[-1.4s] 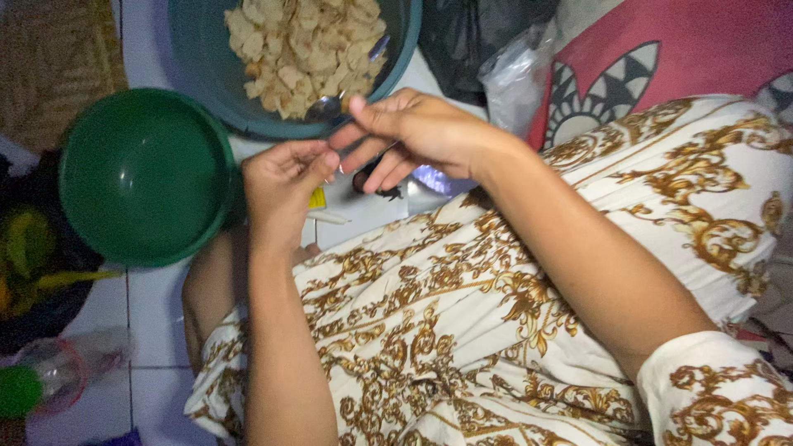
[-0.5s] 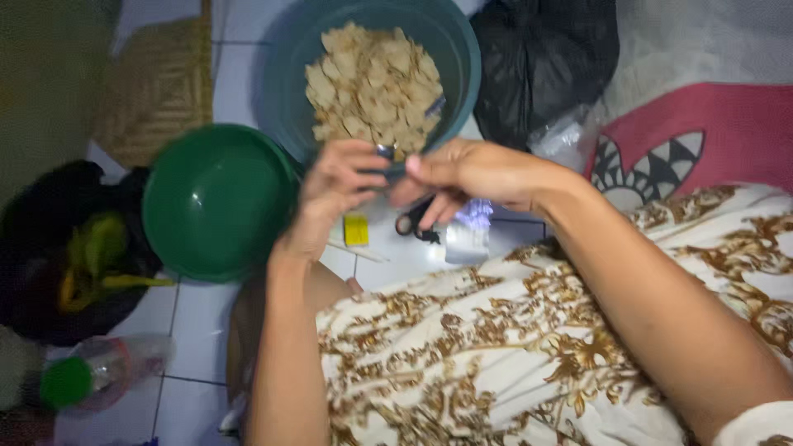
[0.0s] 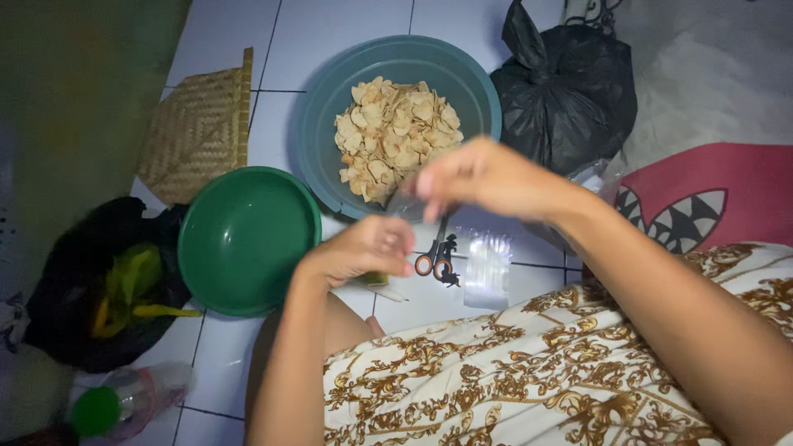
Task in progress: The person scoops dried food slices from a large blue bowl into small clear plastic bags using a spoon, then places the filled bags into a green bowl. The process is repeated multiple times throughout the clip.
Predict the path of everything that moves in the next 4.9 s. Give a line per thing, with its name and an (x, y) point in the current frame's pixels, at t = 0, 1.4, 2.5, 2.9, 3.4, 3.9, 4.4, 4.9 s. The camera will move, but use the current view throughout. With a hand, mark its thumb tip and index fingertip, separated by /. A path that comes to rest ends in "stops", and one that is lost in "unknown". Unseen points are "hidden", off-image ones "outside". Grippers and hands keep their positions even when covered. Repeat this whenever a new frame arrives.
small clear plastic bag: (404, 208) (263, 179) (276, 181) (282, 183) (314, 182) (346, 176) (348, 179) (332, 184)
metal spoon: hidden (415, 218) (420, 136) (421, 154) (410, 153) (415, 103) (351, 115) (422, 121)
left hand: (408, 277)/(406, 257) (317, 177)/(297, 182) (322, 180)/(304, 183) (328, 180)/(308, 181) (348, 191)/(323, 179) (372, 205)/(349, 189) (371, 197)/(343, 178) (359, 188)/(334, 179)
right hand: (430, 189)/(420, 198) (462, 181)/(456, 184) (445, 111)/(436, 122) (453, 125)/(445, 135) (450, 115)/(440, 128) (472, 52)/(458, 66) (377, 86)/(372, 90) (442, 94)/(440, 103)

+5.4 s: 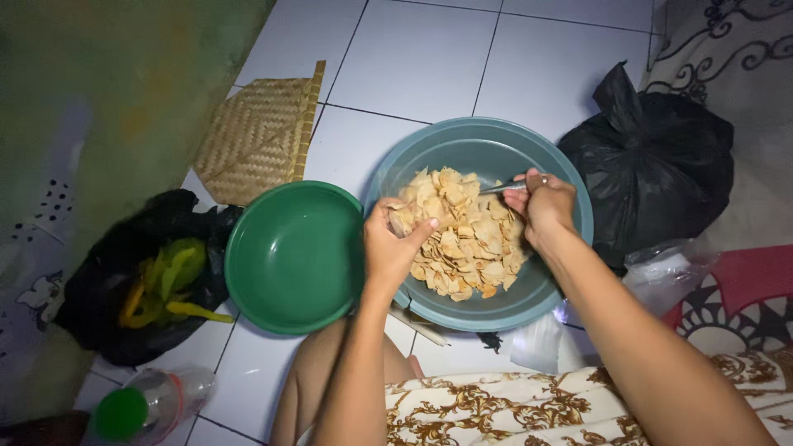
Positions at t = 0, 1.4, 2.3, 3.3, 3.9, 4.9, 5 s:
small clear plastic bag: (406, 211) (424, 209) (423, 205) (442, 209) (444, 219) (441, 224) (445, 218)
metal spoon: (493, 190) (509, 143) (496, 163) hidden (462, 183) stops
left hand: (433, 223)/(409, 208) (447, 239)/(423, 211) (448, 234)/(425, 205) (470, 256)/(429, 180) (477, 248)/(460, 210) (390, 194)/(445, 195) (393, 191)/(448, 193)
right hand: (532, 170)/(520, 179) (581, 93)/(557, 112) (575, 129)/(559, 137) (461, 192)/(454, 180) (466, 180)/(463, 161) (453, 205)/(443, 196) (461, 198)/(452, 190)

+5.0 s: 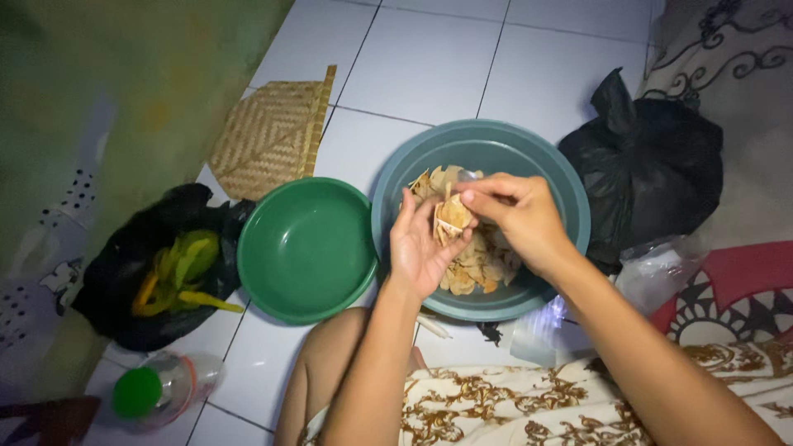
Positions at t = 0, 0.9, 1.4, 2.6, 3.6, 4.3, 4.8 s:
small clear plastic bag: (452, 216) (441, 216) (439, 219) (453, 224) (446, 221) (434, 208) (454, 214)
left hand: (403, 189)/(454, 193) (420, 198)/(439, 193) (420, 196)/(442, 197) (442, 206)/(455, 208) (429, 199)/(452, 206) (406, 192)/(439, 193) (423, 199)/(451, 198)
right hand: (468, 196)/(460, 188) (469, 209)/(465, 197) (462, 209)/(457, 199) (472, 206)/(457, 197) (468, 207)/(459, 201) (448, 211)/(450, 197) (473, 199)/(469, 196)

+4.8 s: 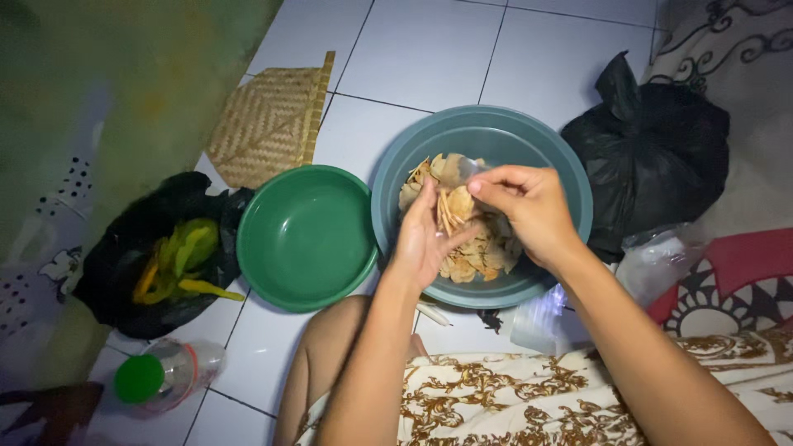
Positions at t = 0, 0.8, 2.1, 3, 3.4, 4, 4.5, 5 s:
small clear plastic bag: (456, 206) (452, 233) (337, 233) (334, 253) stops
small clear plastic bag: hidden hidden hidden hidden hidden (546, 308) (541, 288) (518, 273)
stack of clear plastic bags: (540, 318) (540, 318) (540, 318) (531, 322) (523, 324) (574, 313) (553, 314) (561, 315)
left hand: (423, 190)/(453, 189) (444, 203)/(452, 208) (327, 232)/(328, 221) (318, 201)/(305, 197) (451, 195)/(446, 188) (537, 311)/(535, 304) (520, 293)/(522, 282) (522, 258)/(505, 204)
right hand: (475, 191)/(471, 188) (460, 228)/(456, 197) (435, 299)/(448, 304) (535, 310)/(532, 308) (541, 325)/(536, 318) (568, 295)/(565, 298) (585, 289)/(574, 287) (534, 253)/(517, 235)

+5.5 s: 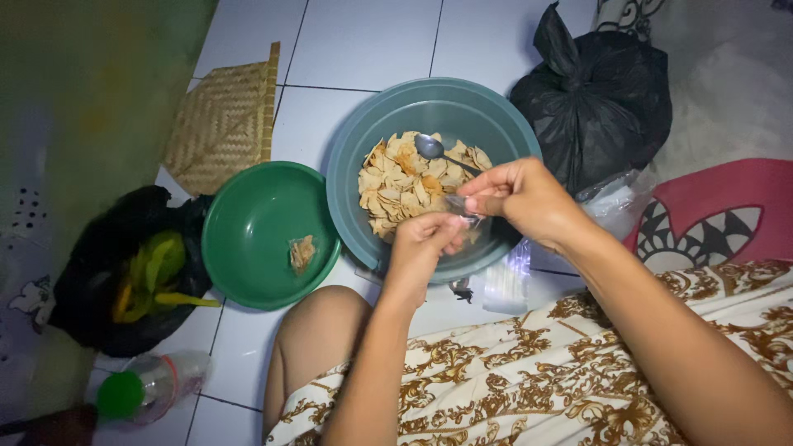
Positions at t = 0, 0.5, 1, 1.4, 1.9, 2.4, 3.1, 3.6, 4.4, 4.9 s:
small clear plastic bag: (463, 223) (460, 232) (443, 228) (451, 226) (448, 227) (454, 250) (445, 227) (440, 242) (357, 213) (341, 186)
metal spoon: (451, 159) (451, 159) (451, 159) (451, 159) (451, 159) (451, 159) (451, 159) (451, 159) (450, 165) (474, 128)
left hand: (459, 224)/(467, 224) (446, 211)/(454, 231) (435, 204)/(438, 221) (443, 219)/(450, 221) (445, 219)/(443, 214) (463, 241)/(458, 216) (429, 229)/(429, 218) (432, 235)/(441, 215) (399, 210)/(383, 201) (382, 194)/(362, 182)
right hand: (473, 205)/(463, 196) (457, 203)/(466, 220) (443, 207)/(457, 227) (458, 200)/(459, 202) (460, 206)/(456, 204) (452, 280)/(421, 252) (469, 184)/(440, 213) (458, 221)/(440, 244) (487, 178)/(481, 171) (488, 114)/(486, 117)

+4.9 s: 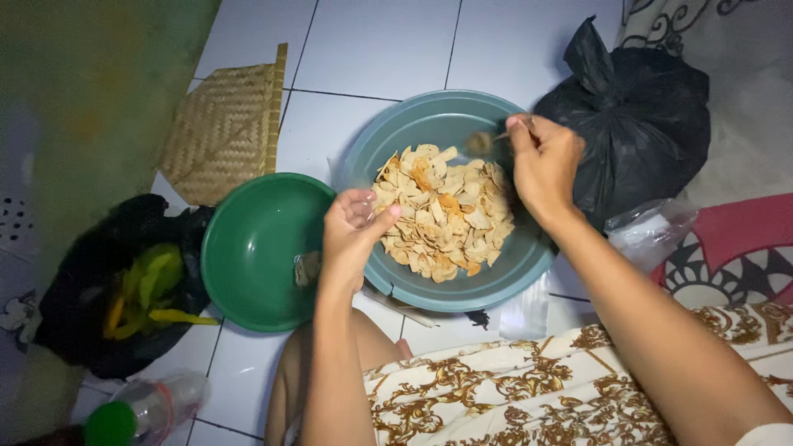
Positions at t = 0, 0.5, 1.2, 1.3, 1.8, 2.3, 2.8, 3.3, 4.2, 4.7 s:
small clear plastic bag: (351, 201) (350, 198) (398, 207) (404, 211) (418, 222) (412, 218) (372, 205) (372, 207) (409, 208) (374, 212)
metal spoon: (498, 138) (456, 163) (502, 135) (506, 127) (487, 151) (469, 141) (471, 158) (468, 172) (441, 163) (487, 148)
left hand: (396, 211)/(373, 196) (395, 215)/(377, 202) (426, 244)/(409, 221) (432, 252)/(416, 226) (443, 272)/(432, 239) (436, 253)/(418, 222) (408, 216)/(381, 193) (403, 221)/(379, 203) (431, 247)/(411, 214) (411, 219)/(388, 202)
right hand: (516, 124)/(513, 126) (487, 144)/(476, 155) (554, 97)/(535, 116) (565, 85)/(547, 103) (523, 99)/(510, 116) (502, 102)/(493, 112) (492, 134)/(484, 142) (497, 146)/(486, 159) (460, 130)/(454, 143) (506, 123)/(499, 134)

